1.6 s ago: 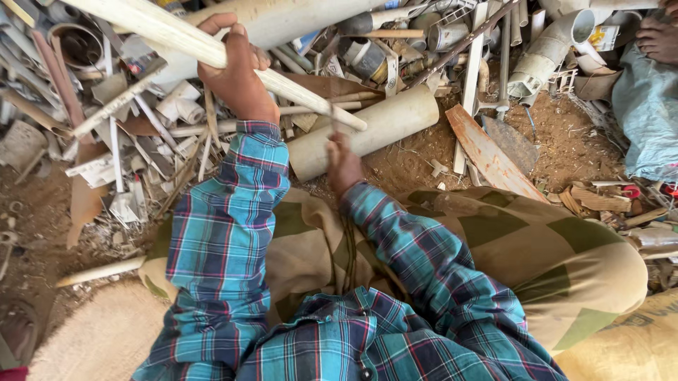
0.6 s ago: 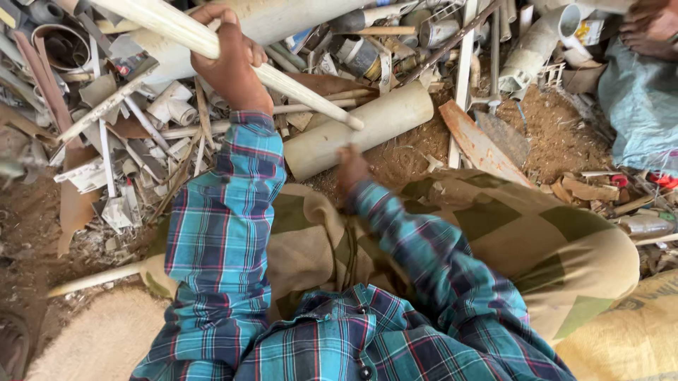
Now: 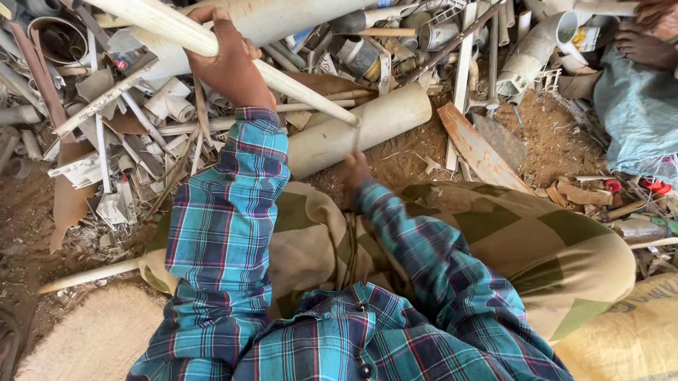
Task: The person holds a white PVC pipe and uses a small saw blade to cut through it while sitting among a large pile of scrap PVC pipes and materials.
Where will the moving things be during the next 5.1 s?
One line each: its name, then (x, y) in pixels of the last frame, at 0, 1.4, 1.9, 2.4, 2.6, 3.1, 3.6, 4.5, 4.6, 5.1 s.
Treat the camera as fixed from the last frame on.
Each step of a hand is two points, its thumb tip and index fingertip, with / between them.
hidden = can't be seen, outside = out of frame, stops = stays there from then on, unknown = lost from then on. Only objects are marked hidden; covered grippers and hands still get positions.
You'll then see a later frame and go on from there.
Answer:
long thin white PVC pipe: (203, 41) (217, 30) (205, 45) (205, 41) (189, 49) (213, 36) (215, 32) (213, 41) (211, 38) (216, 31)
small thin saw blade: (357, 132) (353, 125) (348, 124) (319, 87) (341, 119) (331, 106) (369, 123) (320, 102) (343, 126) (353, 127)
left hand: (221, 12)/(218, 10) (253, 17)/outside (224, 16)/(223, 15) (220, 20)/(213, 16) (208, 22)/(203, 18) (236, 14)/(231, 11) (249, 15)/(239, 8) (235, 19)/(227, 15) (231, 16)/(222, 15) (240, 16)/(222, 6)
right hand: (349, 155)/(349, 150) (344, 146)/(344, 138) (339, 150)/(339, 147) (323, 147)/(321, 141) (333, 144)/(333, 144) (328, 143)/(331, 134) (350, 149)/(351, 145) (325, 150)/(330, 140) (336, 151)/(340, 143) (343, 150)/(345, 150)

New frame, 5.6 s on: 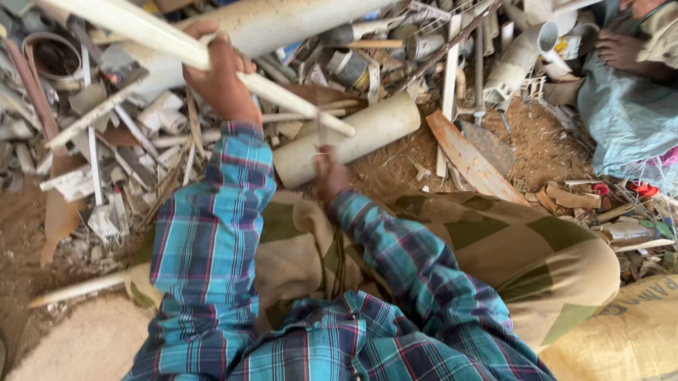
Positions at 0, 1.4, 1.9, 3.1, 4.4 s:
long thin white PVC pipe: (196, 55) (209, 57) (233, 89) (203, 51) (188, 61)
small thin saw blade: (320, 119) (307, 94) (325, 141) (334, 139) (350, 138)
left hand: (223, 40)/(216, 31) (246, 43)/(243, 36) (198, 36)/(195, 44) (220, 35)/(208, 27) (210, 39)/(209, 38)
right hand: (319, 161)/(324, 155) (314, 156)/(312, 146) (313, 158)/(315, 157) (325, 164)/(322, 163) (333, 164)/(337, 160)

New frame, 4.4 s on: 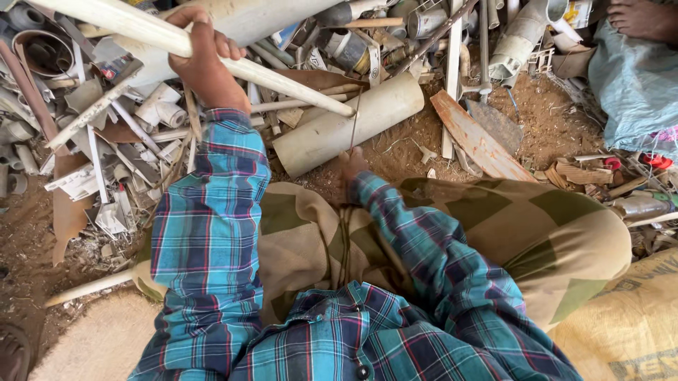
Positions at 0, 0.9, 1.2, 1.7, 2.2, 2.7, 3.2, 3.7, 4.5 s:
long thin white PVC pipe: (182, 42) (195, 40) (197, 38) (187, 43) (190, 37) (198, 48) (197, 44) (211, 37) (201, 44)
small thin saw blade: (355, 122) (308, 81) (316, 96) (349, 132) (307, 108) (340, 131) (330, 126) (340, 125) (341, 130)
left hand: (204, 18)/(203, 17) (221, 15)/(220, 14) (222, 13)/(222, 13) (206, 13)/(207, 15) (205, 11)/(205, 10) (216, 19)/(217, 19) (217, 19)/(217, 18) (239, 13)/(238, 18) (219, 17)/(222, 18)
right hand: (338, 149)/(342, 145) (316, 147)/(320, 136) (316, 151)/(321, 140) (329, 151)/(333, 148) (315, 161)/(318, 154) (331, 162)/(340, 150) (330, 160)/(335, 148) (333, 154)/(335, 145) (326, 154)/(329, 141)

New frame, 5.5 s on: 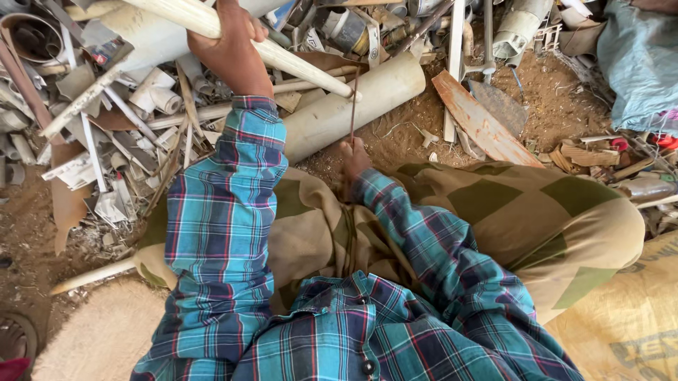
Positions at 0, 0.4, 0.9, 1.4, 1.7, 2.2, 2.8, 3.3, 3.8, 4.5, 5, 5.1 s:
long thin white PVC pipe: (209, 22) (214, 21) (215, 19) (220, 22) (221, 22) (225, 24) (223, 15) (232, 17) (229, 18) (276, 52) (273, 52) (268, 53)
small thin saw blade: (354, 106) (347, 116) (320, 105) (350, 118) (360, 110) (327, 109) (351, 108) (344, 100) (351, 115) (349, 119) (315, 70) (348, 122)
left hand: outside/(235, 10) outside/(244, 5) outside outside outside/(245, 4) outside/(246, 8) outside (269, 2)/outside outside outside/(242, 8) (243, 9)/(247, 17) (227, 10)/(236, 19)
right hand: (338, 138)/(340, 133) (339, 140)/(339, 136) (325, 143)/(327, 128) (336, 138)/(341, 135) (344, 136)/(343, 142) (327, 141)/(327, 129) (342, 130)/(339, 125) (340, 127)/(339, 123) (340, 136)/(336, 133) (343, 137)/(343, 132) (328, 143)/(329, 130) (341, 141)/(340, 137)

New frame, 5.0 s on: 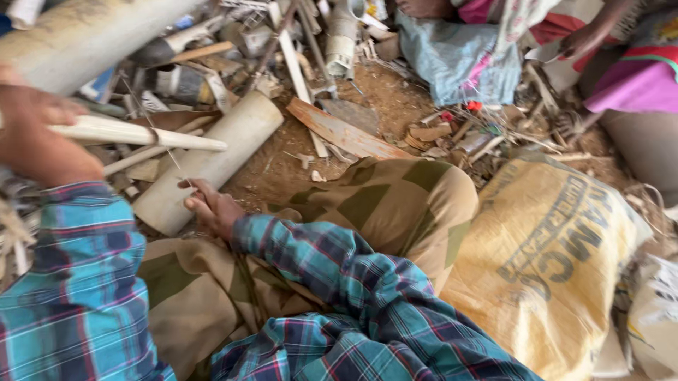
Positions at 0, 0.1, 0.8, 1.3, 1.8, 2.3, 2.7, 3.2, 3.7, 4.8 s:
long thin white PVC pipe: (90, 129) (89, 130) (90, 136) (95, 131) (125, 128) (36, 99) outside (55, 108) (18, 97) outside
small thin saw blade: (155, 132) (215, 171) (206, 172) (216, 165) (200, 166) (241, 152) (196, 166) (201, 165) (202, 164) (171, 141)
left hand: (27, 94)/(38, 101) (11, 97)/(29, 105) (13, 113)/(37, 136) (21, 111)/(44, 133) (70, 109)/(81, 121) (67, 70)/(62, 70) (30, 80)/(29, 84) (16, 82)/outside (33, 80)/outside (7, 93)/outside
right hand: (198, 199)/(195, 185) (214, 191)/(214, 187) (198, 189)/(198, 185) (215, 187)/(217, 187) (206, 193)/(204, 192) (237, 179)/(230, 192) (204, 188)/(201, 190) (210, 187)/(205, 194) (215, 178)/(212, 187) (202, 190)/(194, 195)

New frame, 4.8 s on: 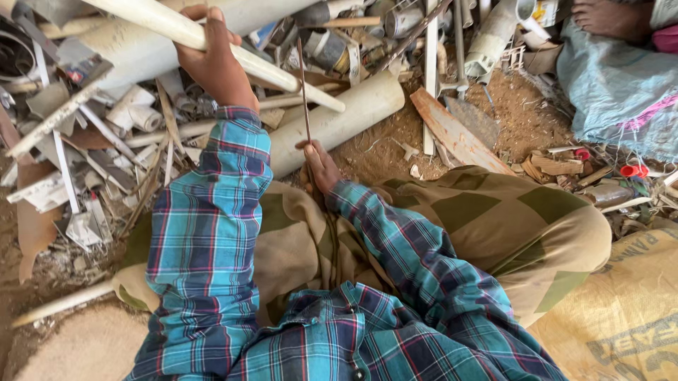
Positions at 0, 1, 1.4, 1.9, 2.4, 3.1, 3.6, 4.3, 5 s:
long thin white PVC pipe: (195, 36) (187, 41) (184, 38) (185, 37) (191, 37) (199, 32) (194, 29) (231, 46) (232, 50)
small thin saw blade: (304, 93) (302, 119) (312, 99) (336, 117) (296, 95) (300, 94) (338, 116) stops
left hand: (213, 16)/(207, 12) (212, 17)/(213, 20) (204, 25)/(175, 10) (202, 21)/(167, 10) (203, 19)/(167, 11) (214, 14)/outside (207, 11)/outside (210, 5)/outside (217, 3)/(219, 24)
right hand: (315, 146)/(305, 148) (312, 142)/(304, 143) (316, 143)/(316, 145) (330, 146)/(330, 150) (315, 151)/(318, 142) (314, 146)/(313, 140) (332, 143)/(328, 148) (324, 144)/(322, 140) (336, 143)/(330, 144)

